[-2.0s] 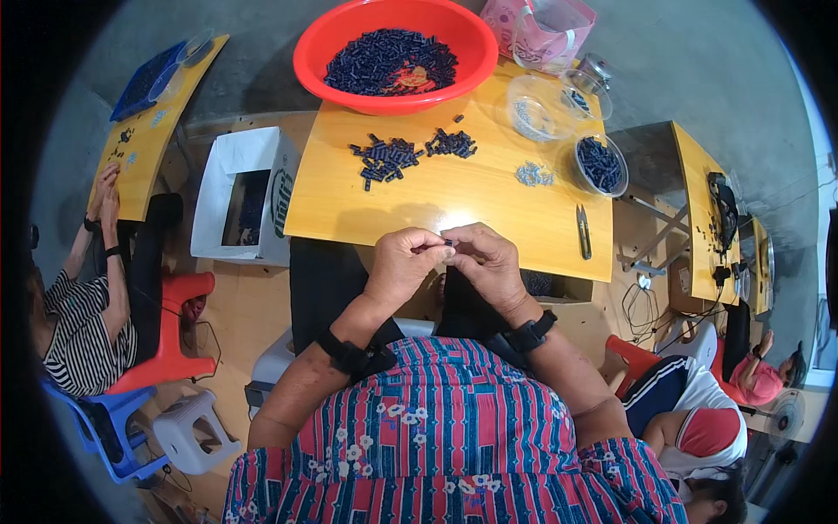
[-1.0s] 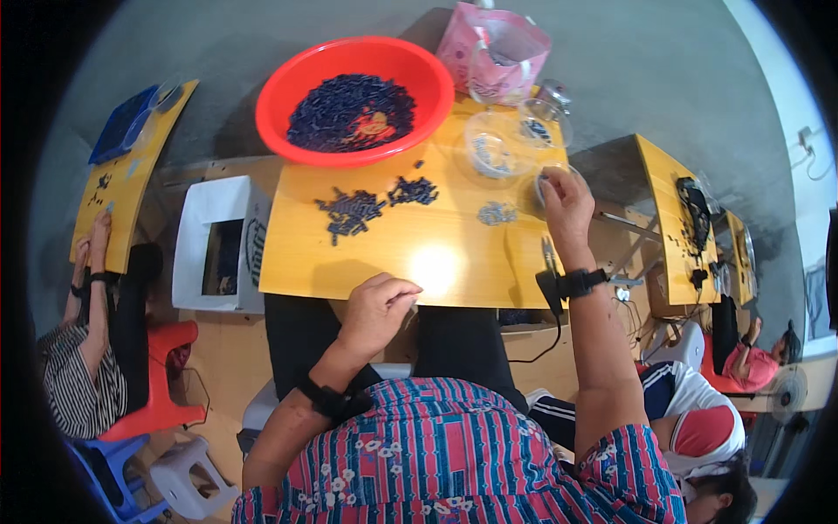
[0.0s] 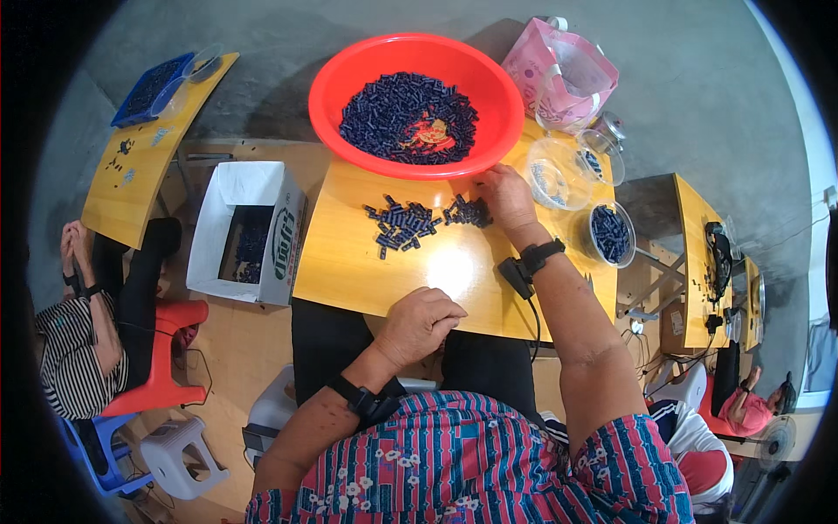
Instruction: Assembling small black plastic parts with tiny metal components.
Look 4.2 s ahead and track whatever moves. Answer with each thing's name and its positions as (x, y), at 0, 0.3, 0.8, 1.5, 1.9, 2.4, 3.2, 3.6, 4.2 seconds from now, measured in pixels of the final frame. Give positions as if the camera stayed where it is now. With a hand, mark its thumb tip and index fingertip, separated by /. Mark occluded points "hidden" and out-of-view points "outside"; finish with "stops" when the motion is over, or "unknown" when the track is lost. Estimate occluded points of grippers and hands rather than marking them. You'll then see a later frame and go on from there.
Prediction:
small black plastic tube: (477, 182) (495, 182) (474, 305) (470, 341) (467, 341) (472, 329) (466, 312) stops
left hand: (451, 324)/(456, 319) (452, 322)/(455, 318) (452, 326)/(456, 313) (456, 341)/(459, 331) (454, 345)/(456, 337) (464, 335)/(462, 331) (457, 320)/(455, 315) stops
right hand: (477, 193)/(473, 181) (488, 192)/(490, 181) (474, 308)/(469, 296) (467, 342)/(466, 324) (467, 343)/(465, 330) (488, 314)/(486, 308) (546, 258)/(544, 258) (541, 273)/(545, 264) (511, 287)/(510, 290)

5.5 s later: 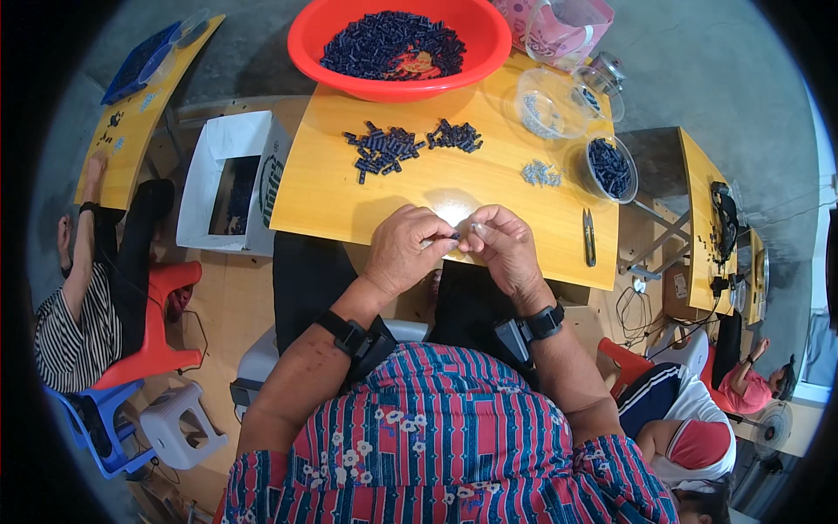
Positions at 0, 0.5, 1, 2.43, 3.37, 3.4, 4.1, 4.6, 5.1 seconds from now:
right hand: (474, 227)/(470, 221) (470, 228)/(457, 226) (467, 229)/(458, 226) (462, 228)/(452, 226) (458, 230)/(453, 226) (458, 231)/(452, 226) (463, 236)/(456, 230) (473, 240)/(458, 230) (464, 240)/(453, 231)

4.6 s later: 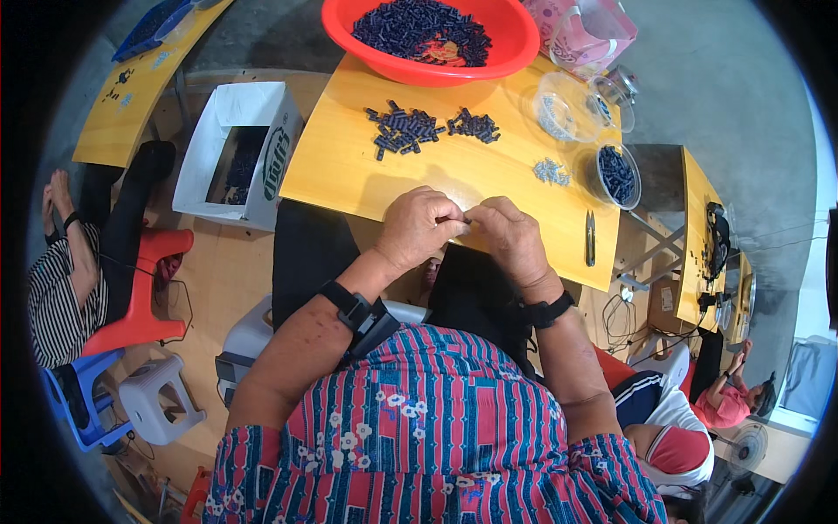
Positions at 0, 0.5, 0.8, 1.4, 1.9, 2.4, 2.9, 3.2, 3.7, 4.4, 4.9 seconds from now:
short black plastic insert: hidden hidden hidden hidden hidden (496, 147) (494, 147) (502, 175) (469, 211) stops
right hand: (482, 228)/(470, 217) (473, 227)/(465, 218) (474, 229)/(471, 217) (477, 230)/(471, 221) (509, 150)/(502, 142) (502, 155)/(501, 154) (495, 166)/(497, 161) (501, 184)/(496, 172) (476, 211)/(464, 205) stops

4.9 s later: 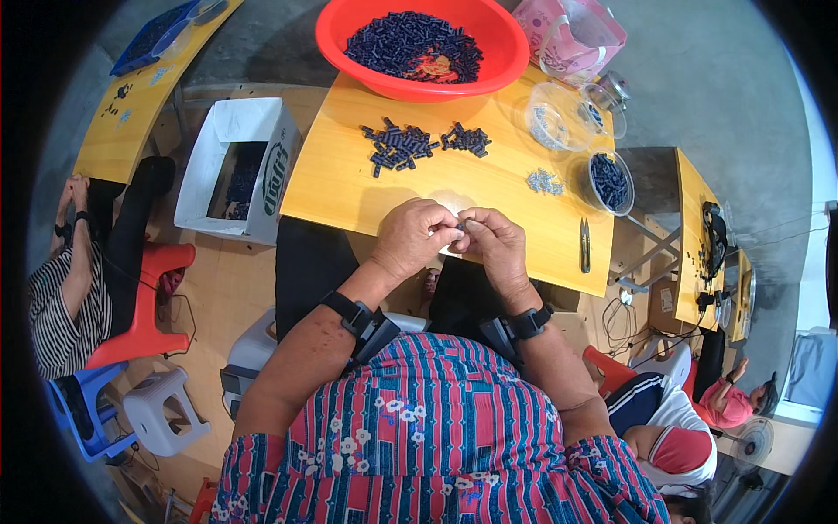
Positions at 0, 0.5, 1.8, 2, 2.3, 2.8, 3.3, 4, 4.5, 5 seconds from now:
small black plastic tube: (460, 227) (460, 227) hidden hidden hidden hidden hidden hidden (458, 232) (459, 244)
left hand: (451, 235)/(445, 230) (453, 237)/(445, 231) (452, 241)/(449, 237) (449, 241)/(446, 238) (449, 241)/(446, 239) (451, 242)/(448, 230) (450, 232)/(448, 215) (451, 230)/(447, 209) (452, 243)/(448, 238) (450, 242)/(452, 250)
right hand: (467, 226)/(458, 220) (470, 231)/(458, 221) (454, 206)/(447, 194) (448, 209)/(440, 195) (451, 204)/(441, 190) (431, 193)/(423, 169) (409, 212)/(413, 181) (404, 219)/(411, 185) (476, 215)/(463, 201) (451, 259)/(453, 232)

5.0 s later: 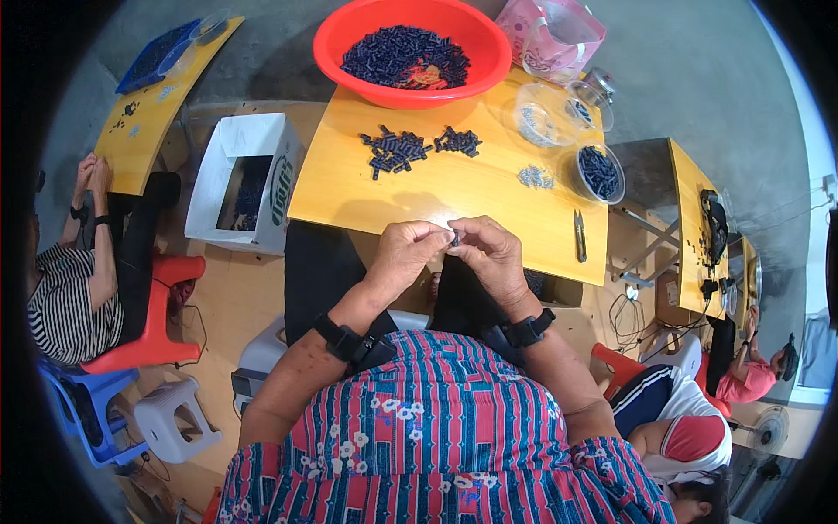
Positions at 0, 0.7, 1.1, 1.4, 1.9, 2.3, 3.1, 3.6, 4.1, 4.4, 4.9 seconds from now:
small black plastic tube: (454, 238) (574, 180) hidden hidden hidden hidden hidden hidden hidden hidden hidden
small black plastic tube: hidden hidden hidden hidden hidden (426, 158) (430, 167) (437, 209) (437, 211) (441, 214) (448, 219)
left hand: (446, 237)/(449, 245) (434, 242)/(443, 243) (434, 242)/(443, 243) (436, 243)/(445, 243) (427, 245)/(438, 243) (426, 245)/(438, 243) (424, 241)/(435, 238) (430, 224)/(430, 205) (427, 220)/(426, 211) (431, 222)/(430, 215) (443, 230)/(441, 226)
right hand: (448, 253)/(447, 227) (564, 187)/(574, 173) (583, 170)/(587, 158) (502, 173)/(497, 163) (447, 168)/(444, 159) (429, 167)/(431, 164) (441, 174)/(439, 172) (449, 217)/(443, 208) (451, 217)/(447, 208) (445, 222)/(443, 215) (455, 225)/(450, 217)

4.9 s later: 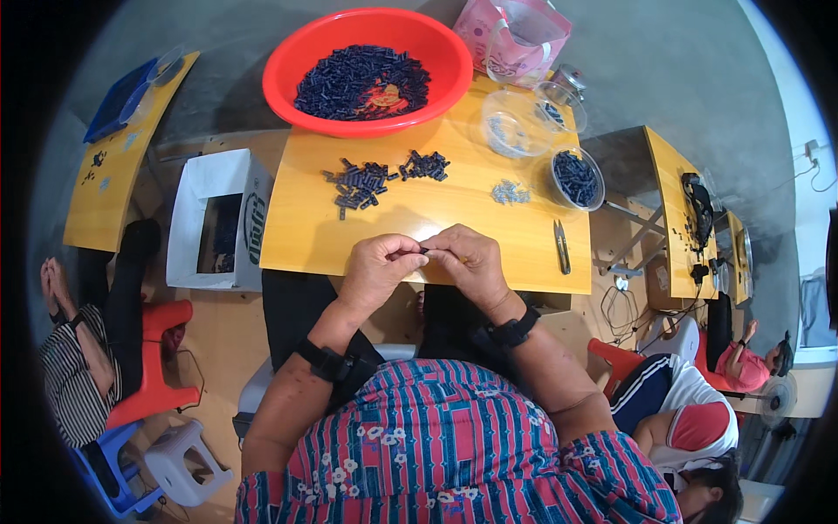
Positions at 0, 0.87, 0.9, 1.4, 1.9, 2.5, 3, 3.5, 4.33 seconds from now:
tiny metal spring: hidden hidden hidden (495, 206) (452, 225) (431, 232) stops
right hand: (431, 256)/(425, 249) (507, 208)/(508, 208) (507, 209)/(508, 209) (494, 215)/(495, 214) (456, 231)/(451, 229) (437, 236)/(433, 233) (430, 245)/(426, 239) (431, 248)/(424, 236) (434, 243)/(430, 240)

